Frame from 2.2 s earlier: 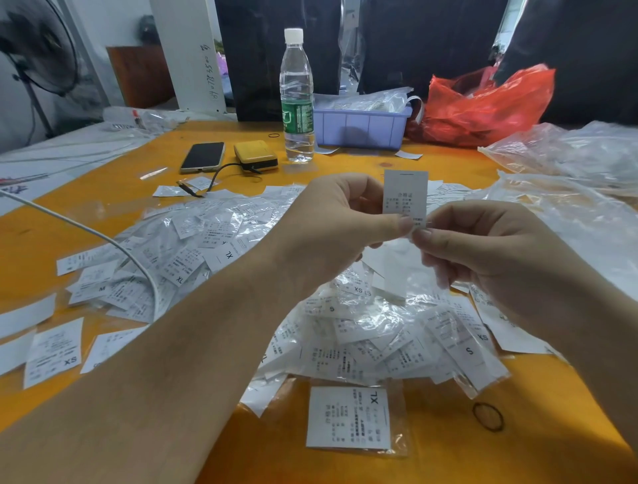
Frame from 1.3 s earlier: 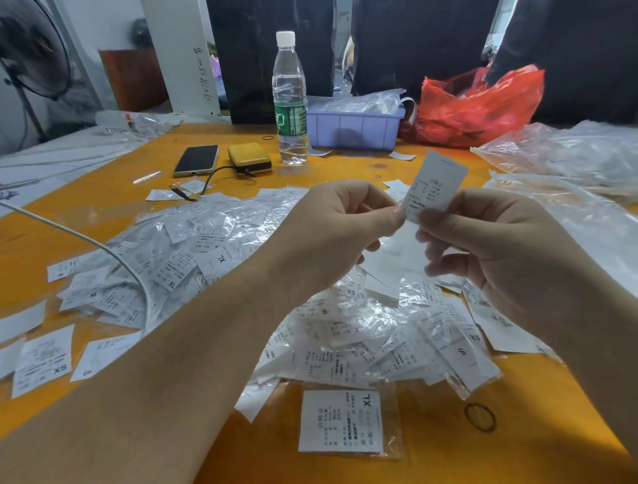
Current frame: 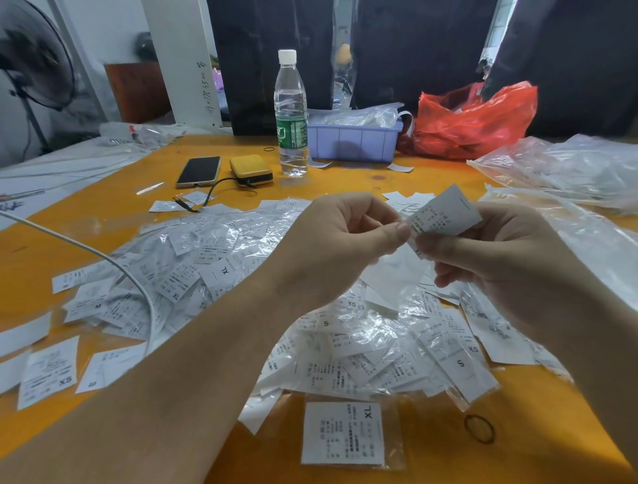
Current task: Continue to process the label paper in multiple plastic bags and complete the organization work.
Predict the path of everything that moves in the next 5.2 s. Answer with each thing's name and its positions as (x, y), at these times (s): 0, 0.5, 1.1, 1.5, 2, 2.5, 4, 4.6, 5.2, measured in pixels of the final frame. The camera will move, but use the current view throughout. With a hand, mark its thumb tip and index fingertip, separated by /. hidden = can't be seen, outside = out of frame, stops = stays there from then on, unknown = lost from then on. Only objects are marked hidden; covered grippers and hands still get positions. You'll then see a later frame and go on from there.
white printed paper label: (443, 216) (414, 241) (389, 255) (363, 257) hidden hidden hidden hidden hidden
small clear plastic sleeve: (393, 250) (390, 257) (389, 255) (365, 256) hidden hidden hidden hidden hidden
white paper label marked S: hidden hidden hidden hidden hidden (403, 266) (421, 271) (450, 251) (444, 252)
left hand: (413, 229)/(407, 234) (409, 228)/(403, 237) (404, 217)/(404, 229) (380, 217)/(377, 227) (345, 243)/(343, 224) (387, 268)/(402, 258) (406, 269)/(431, 259) (420, 294)/(465, 236) (423, 296)/(452, 234)
right hand: (429, 249)/(405, 231) (418, 248)/(395, 249) (422, 223)/(417, 239) (438, 217)/(432, 226) (367, 305)/(376, 288) (386, 269)/(411, 271) (485, 249)/(439, 237) (498, 264)/(468, 241) (496, 271)/(476, 254)

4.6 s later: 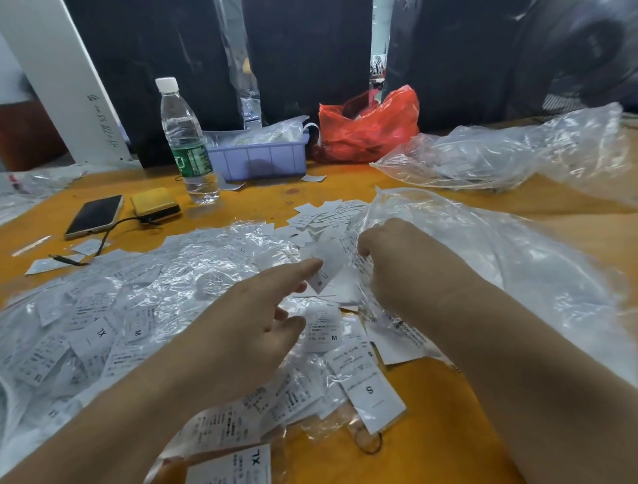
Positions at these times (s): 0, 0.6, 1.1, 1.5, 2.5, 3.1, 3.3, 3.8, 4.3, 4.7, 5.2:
white paper label marked S: (325, 265) (322, 267) (317, 265) (273, 266) (296, 287) (289, 282) (296, 294) (295, 290) (294, 289) (296, 283) (308, 285)
small clear plastic sleeve: hidden hidden hidden (302, 269) (269, 253) (255, 236) (268, 241) (272, 248) (272, 250) (271, 269) (279, 277)
left hand: (309, 313)/(331, 250) (312, 314)/(324, 248) (306, 310)/(317, 242) (279, 267)/(284, 242) (274, 280)/(275, 276) (266, 254)/(261, 241) (281, 261)/(268, 233) (287, 268)/(274, 252) (282, 262)/(292, 277) (279, 253)/(277, 267) (294, 271)/(289, 270)
right hand: (383, 265)/(358, 247) (383, 272)/(366, 258) (386, 265)/(364, 248) (308, 269)/(301, 234) (291, 289)/(277, 277) (267, 305)/(266, 285) (272, 283)/(269, 290) (278, 282)/(269, 281) (282, 272)/(283, 279) (268, 272)/(272, 278) (283, 268)/(280, 278)

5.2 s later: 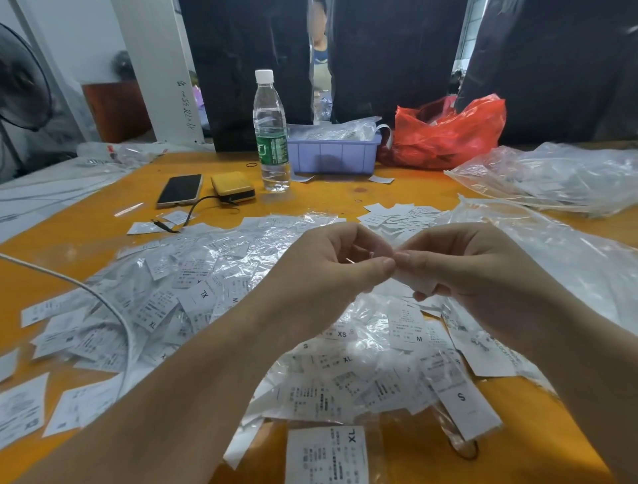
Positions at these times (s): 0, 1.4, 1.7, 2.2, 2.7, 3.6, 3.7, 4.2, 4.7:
white paper label marked S: (415, 281) (421, 244) (416, 257) (405, 276) (421, 238) (418, 244) (430, 229) (427, 229) (416, 249)
small clear plastic sleeve: (385, 269) (373, 262) (373, 262) (375, 271) (363, 256) (366, 254) (365, 252) (364, 245) (364, 246)
left hand: (403, 266)/(393, 265) (381, 244)/(385, 260) (379, 245)/(387, 262) (393, 254)/(390, 273) (372, 236)/(373, 253) (380, 237)/(378, 246) (376, 233)/(376, 244) (379, 241)/(381, 248) (376, 238)/(381, 250)
right hand: (393, 262)/(384, 271) (409, 246)/(404, 251) (401, 261)/(399, 272) (404, 273)/(388, 282) (416, 235)/(408, 242) (420, 242)/(404, 249) (430, 228)/(417, 237) (429, 229)/(413, 234) (409, 237)/(398, 246)

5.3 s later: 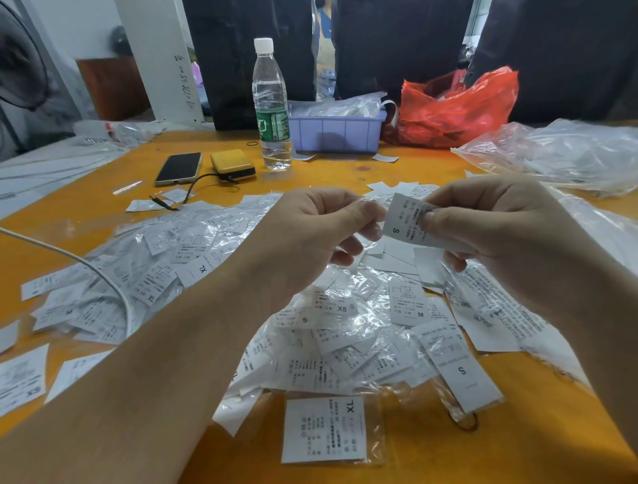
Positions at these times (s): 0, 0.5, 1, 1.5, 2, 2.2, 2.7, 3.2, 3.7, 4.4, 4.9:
white paper label marked S: (423, 225) (425, 218) (429, 212) (431, 206) (432, 204) (429, 210) (411, 239) (403, 234) (375, 231) (360, 228) hidden
left hand: (377, 203)/(385, 224) (378, 200)/(386, 224) (388, 211)/(384, 226) (392, 216)/(382, 228) (394, 218)/(387, 228) (395, 218)/(389, 228) (394, 218)/(389, 231) (390, 226)/(384, 222) (384, 219)/(374, 210) (343, 216)/(346, 204) (305, 230)/(313, 205)
right hand: (422, 219)/(404, 231) (428, 212)/(411, 221) (432, 207)/(413, 216) (423, 209)/(421, 220) (421, 206)/(424, 213) (419, 210)/(419, 219) (405, 240)/(399, 254) (412, 232)/(411, 192) (406, 225)/(412, 220) (409, 233)/(397, 226) (375, 261)/(348, 237)

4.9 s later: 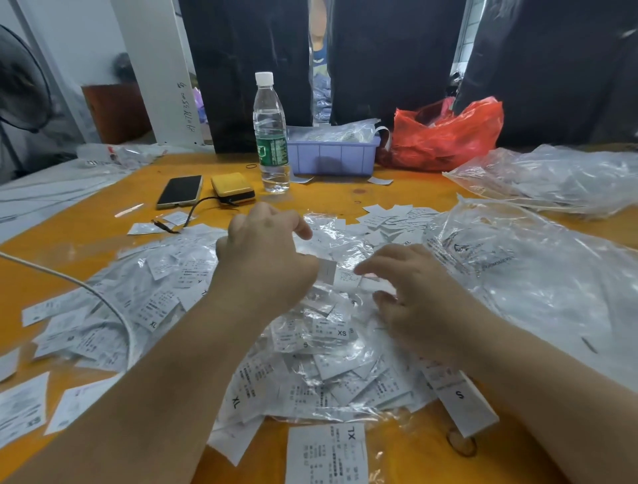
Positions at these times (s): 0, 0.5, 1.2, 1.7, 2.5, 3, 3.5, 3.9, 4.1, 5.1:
white paper label marked XS: hidden hidden hidden hidden (363, 294) (352, 293) (347, 260) (350, 261) (353, 266) (381, 291)
left hand: (305, 255)/(313, 230) (355, 236)/(340, 265) (347, 292)/(349, 285) (357, 317)/(357, 281) (341, 288)/(362, 269) (360, 278)/(361, 243) (353, 267)/(353, 265) (359, 272)/(363, 243) (366, 272)/(367, 243) (383, 284)/(381, 270)
right hand: (373, 285)/(346, 261) (358, 290)/(356, 293) (356, 290)/(346, 285) (355, 291)/(355, 293) (344, 311)/(335, 281) (351, 279)/(354, 280) (371, 269)/(365, 274) (377, 276)/(370, 279) (373, 279)/(376, 288) (383, 282)/(363, 283)

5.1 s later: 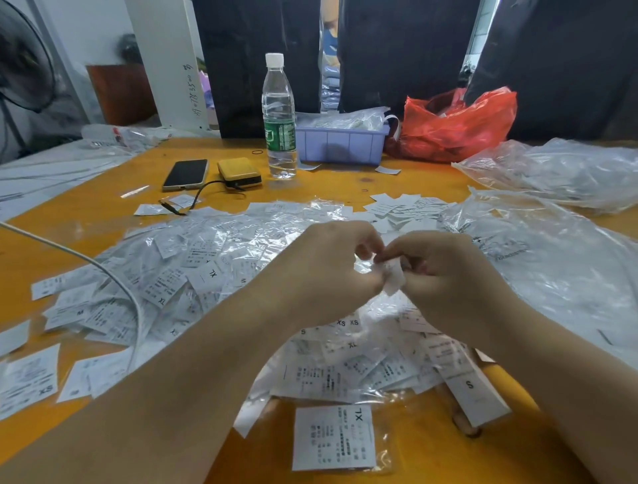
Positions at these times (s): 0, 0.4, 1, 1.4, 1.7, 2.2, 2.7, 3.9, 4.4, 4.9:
white paper label marked XS: (390, 275) (390, 240) (411, 256) (409, 268) (401, 277) (385, 259) (378, 254) (391, 274) (396, 266) (445, 232)
small clear plastic sleeve: hidden hidden hidden hidden hidden (414, 239) (408, 238) (381, 260) (346, 221) (363, 226)
left hand: (392, 268)/(391, 254) (388, 242)/(376, 259) (425, 263)/(431, 235) (453, 260)/(442, 253) (460, 269)/(441, 266) (378, 249)/(400, 244) (394, 244)/(408, 221) (395, 257)/(403, 265) (346, 177)/(360, 187) (370, 198)/(364, 185)
right hand: (392, 267)/(371, 268) (373, 255)/(417, 278) (467, 242)/(450, 252) (492, 273)/(492, 263) (468, 283)/(463, 260) (407, 252)/(420, 188) (414, 266)/(406, 196) (391, 288)/(379, 258) (401, 276)/(391, 255) (433, 244)/(448, 221)

